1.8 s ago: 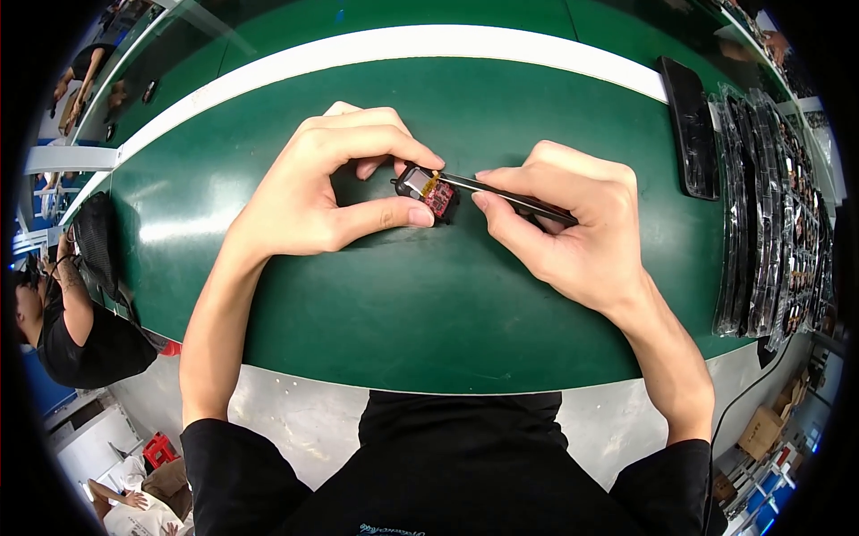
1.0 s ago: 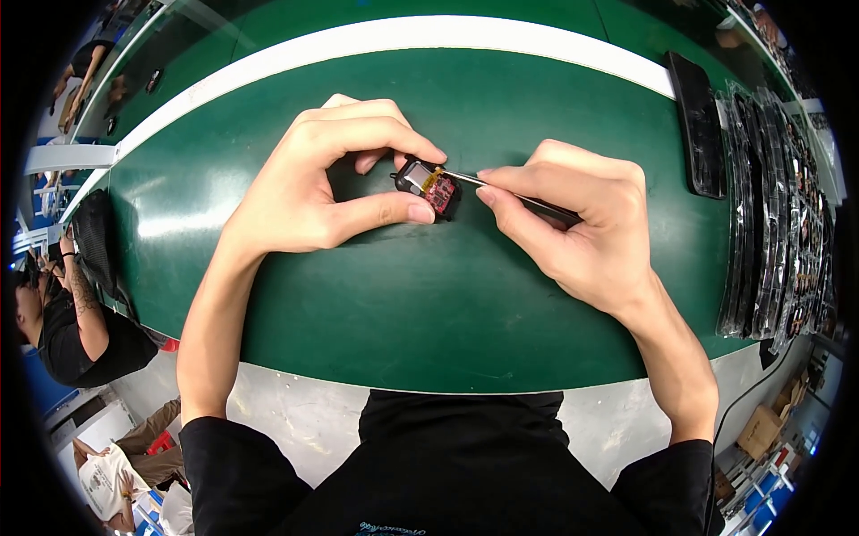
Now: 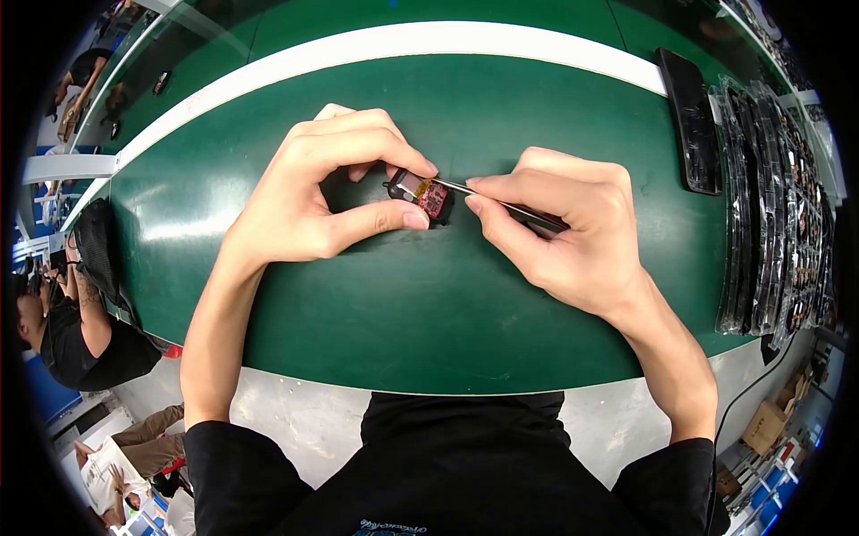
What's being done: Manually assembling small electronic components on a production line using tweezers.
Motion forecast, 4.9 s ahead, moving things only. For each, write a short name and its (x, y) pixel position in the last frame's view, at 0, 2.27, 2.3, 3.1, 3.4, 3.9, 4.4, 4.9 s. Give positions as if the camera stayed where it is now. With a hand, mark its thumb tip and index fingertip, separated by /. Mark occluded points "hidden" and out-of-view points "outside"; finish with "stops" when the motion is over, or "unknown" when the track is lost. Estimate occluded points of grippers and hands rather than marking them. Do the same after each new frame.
metal tweezers: (502, 204) (496, 200) (497, 207) (799, 302) (793, 220) (802, 211) (797, 200) (795, 196)
smartwatch case with red circuit board: (420, 196) (474, 218) (479, 226) (789, 319) stops
left hand: (414, 230)/(427, 176) (405, 230)/(436, 153) (404, 228)/(433, 154) (389, 216)/(405, 169) (397, 215)/(412, 173) (403, 219)/(417, 178) stops
right hand: (486, 202)/(476, 187) (471, 247)/(486, 193) (478, 252)/(497, 198) (779, 293)/(804, 287) (770, 219)/(791, 190) (787, 214)/(796, 196) (784, 197)/(782, 199) (786, 196)/(779, 187)

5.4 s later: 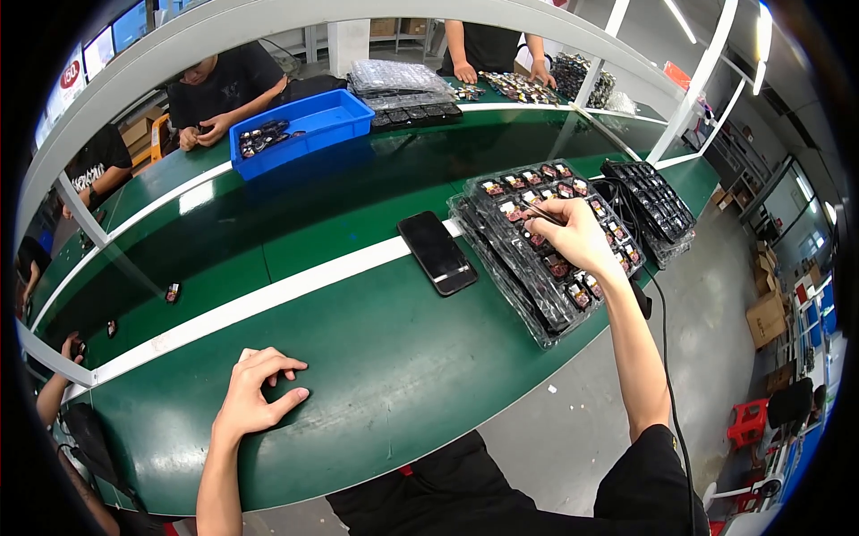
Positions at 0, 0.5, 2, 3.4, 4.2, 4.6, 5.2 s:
metal tweezers: (548, 216) (561, 434) hidden hidden (361, 338) (341, 315) (351, 343)
smartwatch case with red circuit board: (173, 292) (173, 292) (173, 292) (218, 275) (302, 369) (300, 376) (294, 363)
black plastic compartment tray: (652, 198) (652, 198) (639, 157) (558, 220) stops
left hand: (305, 397)/(302, 372) (299, 400)/(295, 375) (293, 386)/(291, 367) (225, 284)/(218, 268) (323, 379)/(308, 333) (328, 400)/(317, 355) (318, 392)/(303, 357)
right hand: (531, 226)/(528, 221) (538, 446)/(559, 460) (673, 230)/(674, 224) (675, 314)/(674, 323) (361, 348)/(346, 336) (343, 319)/(338, 320) (348, 347)/(349, 350)

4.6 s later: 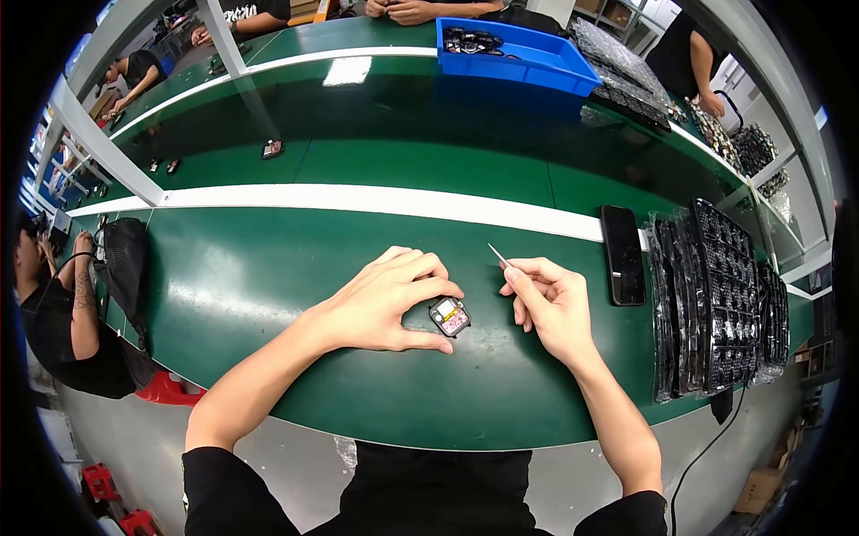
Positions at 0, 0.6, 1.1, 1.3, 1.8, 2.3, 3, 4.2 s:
metal tweezers: (507, 265) (505, 301) (490, 307) (490, 305) (482, 302) (490, 307) (488, 311) (460, 303)
smartwatch case with red circuit board: (450, 316) (453, 294) (455, 286) (456, 286) (452, 284) (445, 291) (444, 296) (491, 325)
left hand: (444, 346)/(461, 294) (441, 333)/(445, 288) (435, 328)/(443, 284) (435, 327)/(443, 283) (438, 321)/(441, 284) (424, 329)/(439, 285) (428, 334)/(441, 294) (407, 324)/(440, 279)
right hand: (509, 272)/(498, 268) (500, 303)/(497, 306) (483, 306)/(486, 307) (481, 305)/(485, 306) (483, 309)/(482, 294) (482, 310)/(478, 298) (478, 313)/(477, 306) (447, 330)/(460, 296)

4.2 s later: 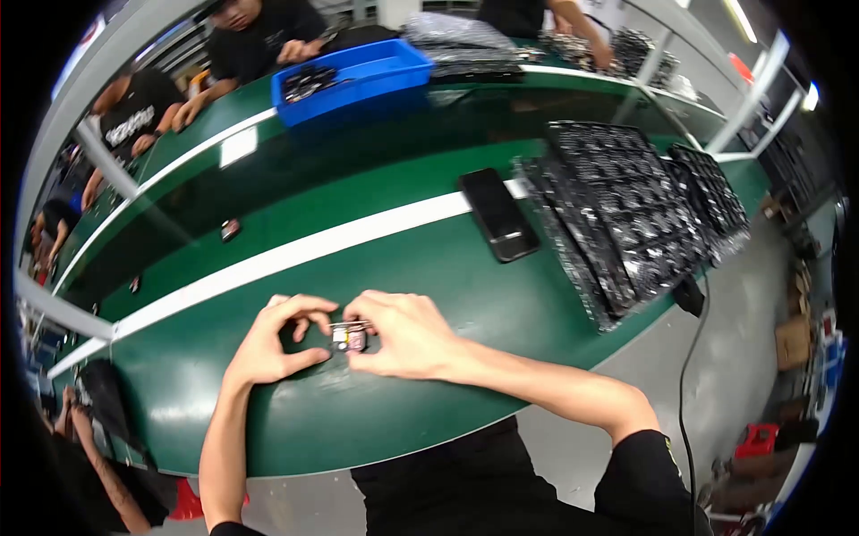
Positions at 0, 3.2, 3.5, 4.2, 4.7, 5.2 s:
metal tweezers: (357, 324) hidden (342, 294) (364, 300) (353, 314) (351, 311)
smartwatch case with red circuit board: (349, 338) (658, 189) (658, 189) hidden hidden hidden
smartwatch case with red circuit board: (230, 229) (289, 301) (306, 320) (277, 322) (276, 320) (284, 321)
left hand: (324, 360)/(333, 311) (284, 323)/(275, 284) (322, 342)/(306, 293) (322, 346)/(315, 310) stops
right hand: (355, 352)/(354, 318) (296, 275)/(306, 272) (328, 298)/(324, 290) (355, 305)/(350, 304) (346, 316)/(343, 312) (343, 312)/(343, 312)

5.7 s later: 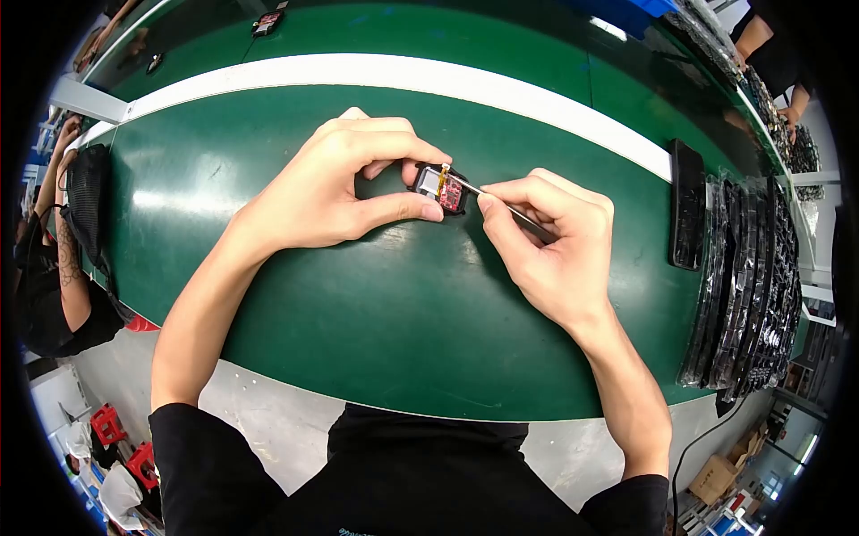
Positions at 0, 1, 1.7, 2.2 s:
left hand: (422, 223)/(448, 168) (414, 217)/(433, 168) (406, 228)/(432, 177) (404, 228)/(430, 179)

